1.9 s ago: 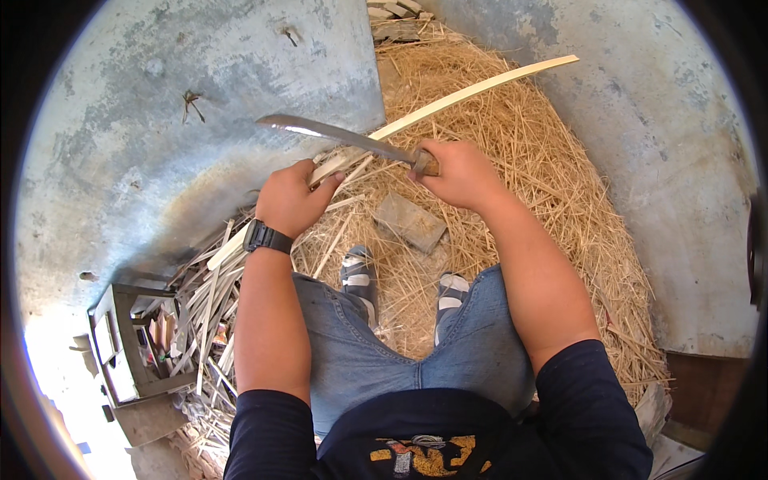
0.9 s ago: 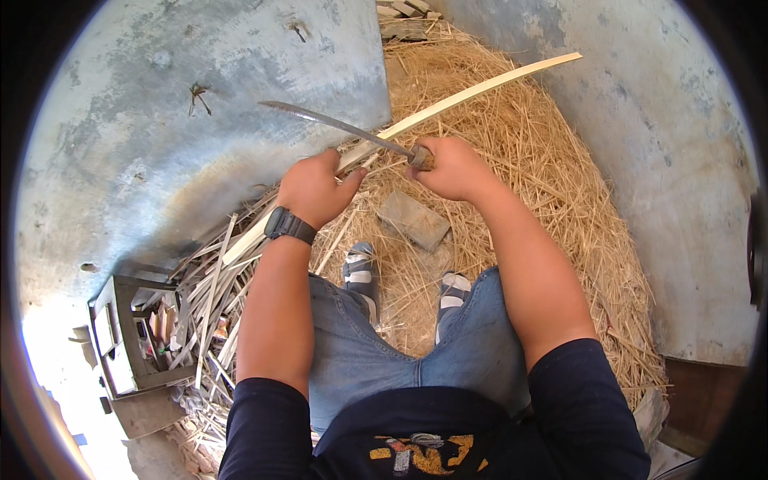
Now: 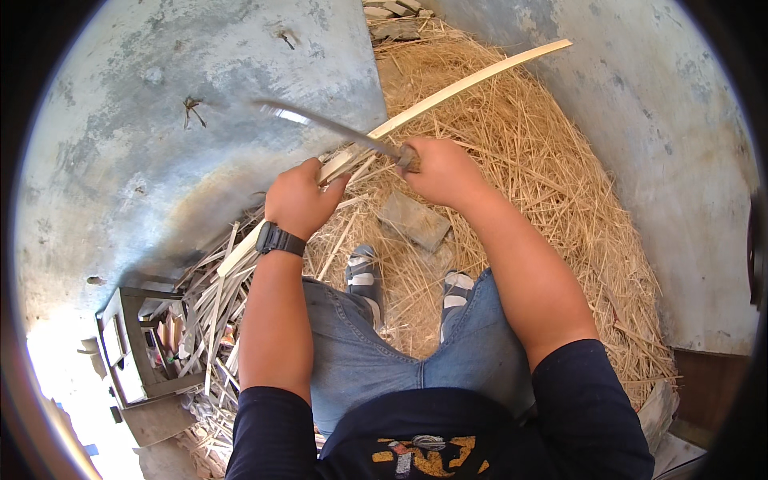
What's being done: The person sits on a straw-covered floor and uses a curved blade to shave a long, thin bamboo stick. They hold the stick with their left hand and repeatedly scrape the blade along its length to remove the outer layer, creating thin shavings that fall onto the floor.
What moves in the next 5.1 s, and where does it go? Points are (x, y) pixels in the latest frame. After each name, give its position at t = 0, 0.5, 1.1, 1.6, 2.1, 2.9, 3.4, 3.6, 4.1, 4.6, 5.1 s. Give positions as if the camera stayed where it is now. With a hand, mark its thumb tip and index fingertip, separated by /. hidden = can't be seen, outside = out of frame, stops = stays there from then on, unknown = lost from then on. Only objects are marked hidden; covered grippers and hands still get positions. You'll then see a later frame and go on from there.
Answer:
long thin bamboo stick: (382, 131) (385, 139) (377, 112) (371, 138) (381, 126) (375, 138) (368, 120) (373, 124) (378, 133) (382, 121) (370, 121)
curved machete with wooden handle: (346, 131) (339, 149) (350, 128) (334, 157) (353, 128) (373, 109) (379, 101) (387, 118) (399, 95) (357, 132) (380, 96)
left hand: (346, 178)/(317, 183) (351, 176)/(320, 181) (358, 167)/(325, 170) (355, 175)/(320, 183) (356, 175)/(324, 180) (351, 176)/(314, 187) (327, 165)/(304, 178) (328, 165)/(306, 173) (328, 175)/(309, 181) (339, 169)/(317, 181) (330, 164)/(308, 176)
right hand: (408, 168)/(411, 159) (414, 175)/(413, 163) (424, 170)/(423, 155) (415, 176)/(412, 159) (424, 169)/(422, 157) (435, 158)/(436, 150) (432, 156)/(437, 147) (440, 154)/(443, 141) (439, 152)/(445, 139) (432, 171)/(431, 152) (434, 154)/(439, 142)

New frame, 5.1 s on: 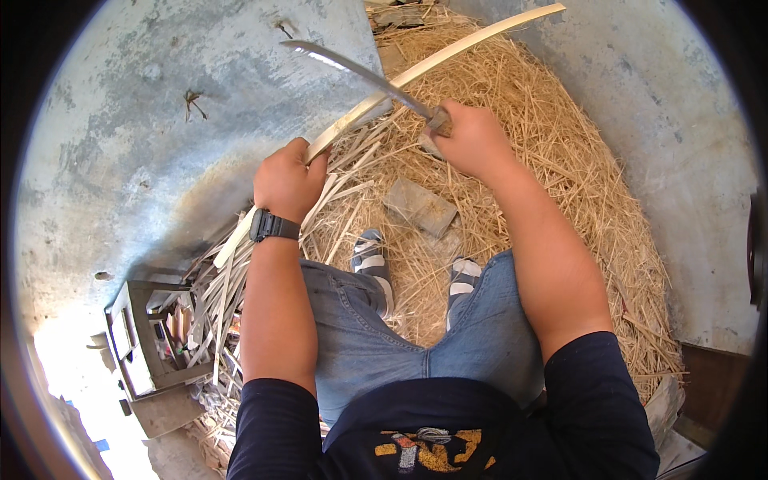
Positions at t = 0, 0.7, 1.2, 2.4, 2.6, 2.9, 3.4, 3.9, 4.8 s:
long thin bamboo stick: (366, 106) (367, 104) (371, 109) (349, 100) (344, 99) (342, 116) (358, 120) (366, 108) (378, 98)
curved machete with wooden handle: (376, 80) (432, 87) (377, 99) (374, 93) (373, 88) (361, 108) (364, 109) (422, 62) (410, 69)
left hand: (327, 150)/(306, 164) (325, 152)/(304, 163) (328, 152)/(303, 165) (324, 138)/(292, 155) (324, 135)/(293, 151) (322, 142)/(305, 150) (332, 145)/(315, 160) (331, 142)/(310, 153) (345, 159)/(310, 167)
right hand: (433, 137)/(438, 125) (445, 124)/(454, 115) (443, 139)/(449, 128) (446, 140)/(451, 122) (446, 137)/(454, 122) (432, 150)/(445, 132) (431, 149)/(436, 131) (449, 122)/(461, 111) (450, 125)/(457, 117)

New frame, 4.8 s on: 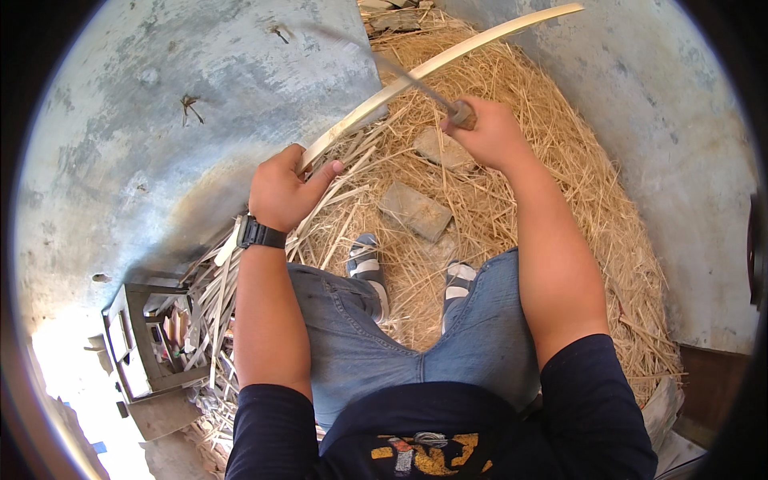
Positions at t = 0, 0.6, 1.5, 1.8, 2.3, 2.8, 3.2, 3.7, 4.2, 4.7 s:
long thin bamboo stick: (370, 104) (366, 113) (373, 114) (363, 120) (373, 111) (374, 113) (369, 127) (369, 119) (361, 115) (357, 115)
curved machete with wooden handle: (402, 74) (422, 55) (350, 123) (360, 106) (351, 114) (356, 108) (376, 85) (373, 79) (368, 85) (381, 83)
left hand: (338, 165)/(304, 173) (334, 164)/(298, 179) (347, 176)/(312, 185) (346, 176)/(310, 185) (345, 169)/(312, 179) (338, 161)/(305, 174) (337, 165)/(306, 175) (340, 163)/(304, 175) (337, 163)/(296, 176) (329, 164)/(289, 178)
right hand: (441, 130)/(449, 122) (448, 120)/(459, 109) (419, 150)/(427, 137) (425, 145)/(433, 133) (424, 152)/(422, 135) (413, 153)/(421, 140) (423, 140)/(433, 127) (422, 140)/(430, 131) (414, 145)/(425, 135) (418, 144)/(427, 135)

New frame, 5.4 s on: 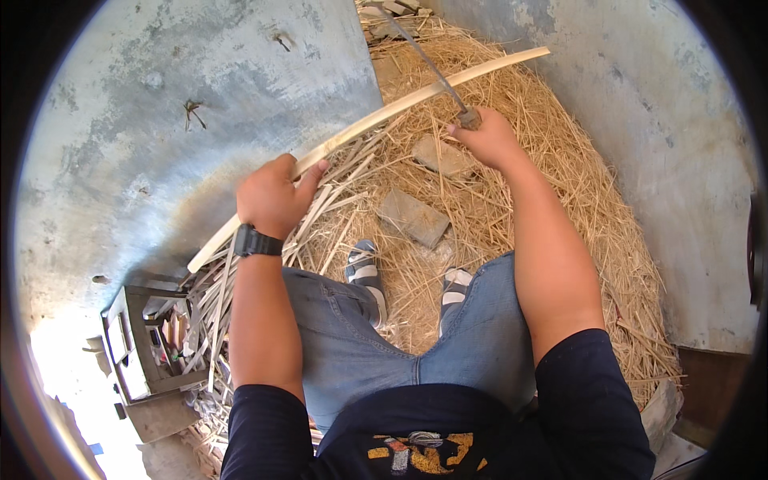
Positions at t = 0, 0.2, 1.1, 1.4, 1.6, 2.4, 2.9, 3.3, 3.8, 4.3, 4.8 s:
long thin bamboo stick: (360, 126) (360, 123) (316, 115) (305, 123) (307, 142) (282, 141) (312, 155) (308, 153) (305, 147) (310, 155) (311, 153)
curved machete with wooden handle: (434, 70) (408, 108) (378, 78) (405, 64) (374, 80) (313, 162) (320, 178) (442, 30) (384, 81) (346, 137) (369, 95)
left hand: (324, 164)/(289, 183) (319, 167)/(288, 186) (208, 221)/(185, 247) (194, 317)/(188, 338) (201, 338)/(198, 359) (205, 349)/(209, 369) (224, 332)/(224, 353) (221, 338)/(220, 357) (218, 339)/(214, 358) stops
right hand: (444, 133)/(451, 126) (424, 146)/(433, 136) (431, 140)/(439, 130) (448, 132)/(456, 125) (433, 137)/(442, 130) (421, 150)/(421, 140) (425, 152)/(424, 141) (486, 110)/(494, 101) (462, 126)/(465, 118) (448, 134)/(452, 123) (458, 134)/(460, 122)

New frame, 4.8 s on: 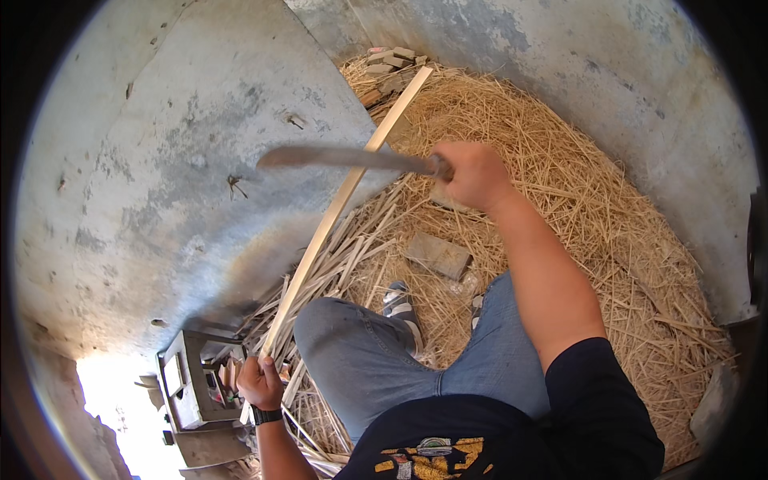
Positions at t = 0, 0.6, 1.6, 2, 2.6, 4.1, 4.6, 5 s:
long thin bamboo stick: (335, 209) (326, 239) (320, 231) (329, 221) (327, 220) (334, 207) (330, 195) (341, 205)
curved machete with wooden handle: (362, 158) (401, 118) (343, 177) (418, 102) (411, 116) (347, 170) (349, 159) (380, 119)
left hand: (267, 355)/(262, 372) (257, 356)/(244, 369) (268, 309)/(257, 325) (267, 325)/(257, 341) (264, 333)/(256, 350) (304, 292)/(283, 311) (308, 277)/(286, 289) (326, 263)/(296, 271)
right hand: (438, 174)/(437, 164) (443, 164)/(451, 152) (393, 217)/(403, 201) (428, 159)/(439, 155) (420, 169)/(432, 163) (382, 223)/(389, 205) (385, 214)/(395, 202) (382, 180)/(390, 180)

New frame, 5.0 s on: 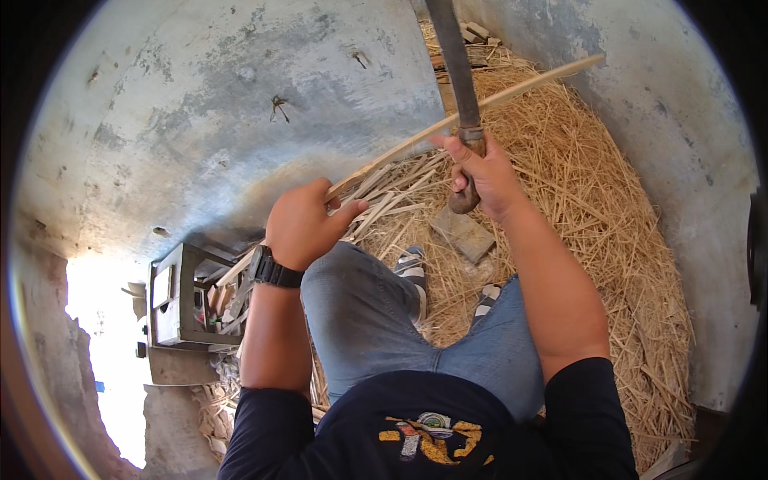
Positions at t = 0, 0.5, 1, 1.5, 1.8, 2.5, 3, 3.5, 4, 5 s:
long thin bamboo stick: (394, 151) (378, 145) (379, 142) (377, 123) (383, 128) (337, 169) (358, 158) (347, 147) (355, 147) (344, 160)
curved machete with wooden handle: (461, 78) (494, 83) (504, 93) (508, 104) (501, 110) (497, 119) (438, 116) (407, 166) (386, 171) (373, 183)
left hand: (361, 205)/(326, 206) (342, 184)/(309, 163) (293, 159)/(267, 121) (144, 187)/(155, 170) (143, 163)/(171, 134) (129, 101)/(161, 110) (174, 52)/(229, 53) (174, 57)/(227, 58) (176, 47)/(220, 62) (160, 81)/(206, 87)
right hand: (447, 138)/(451, 141) (469, 126)/(469, 131) (480, 124)/(481, 133) (486, 123)/(482, 132) (481, 123)/(475, 134) (483, 141)/(494, 151) (431, 168)/(447, 165) (416, 230)/(431, 211) (403, 240)/(416, 222) (401, 247)/(411, 234)

